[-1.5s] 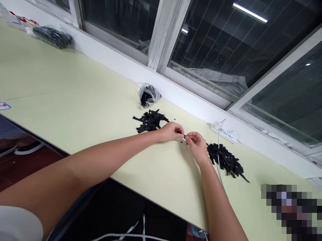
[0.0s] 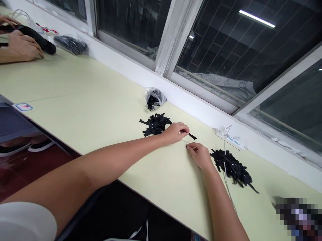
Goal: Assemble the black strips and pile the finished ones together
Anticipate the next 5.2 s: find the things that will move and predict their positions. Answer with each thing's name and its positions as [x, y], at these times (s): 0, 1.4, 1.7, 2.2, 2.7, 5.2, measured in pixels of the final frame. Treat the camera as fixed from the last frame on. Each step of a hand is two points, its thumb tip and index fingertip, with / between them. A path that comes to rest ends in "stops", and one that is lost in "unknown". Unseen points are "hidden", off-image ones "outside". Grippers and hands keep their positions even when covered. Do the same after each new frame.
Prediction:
short black strip: [191, 135] [190, 136] [190, 137] [193, 147] [191, 147] [189, 144]
left hand: [187, 133]/[188, 135] [186, 134]/[188, 136] [186, 135]/[188, 136] [190, 144]/[192, 143] [189, 143]/[190, 143] [188, 146]/[189, 145]
right hand: [190, 147]/[187, 147] [190, 146]/[188, 146] [194, 142]/[193, 141] [193, 140]/[196, 138] [191, 140]/[193, 140] unknown

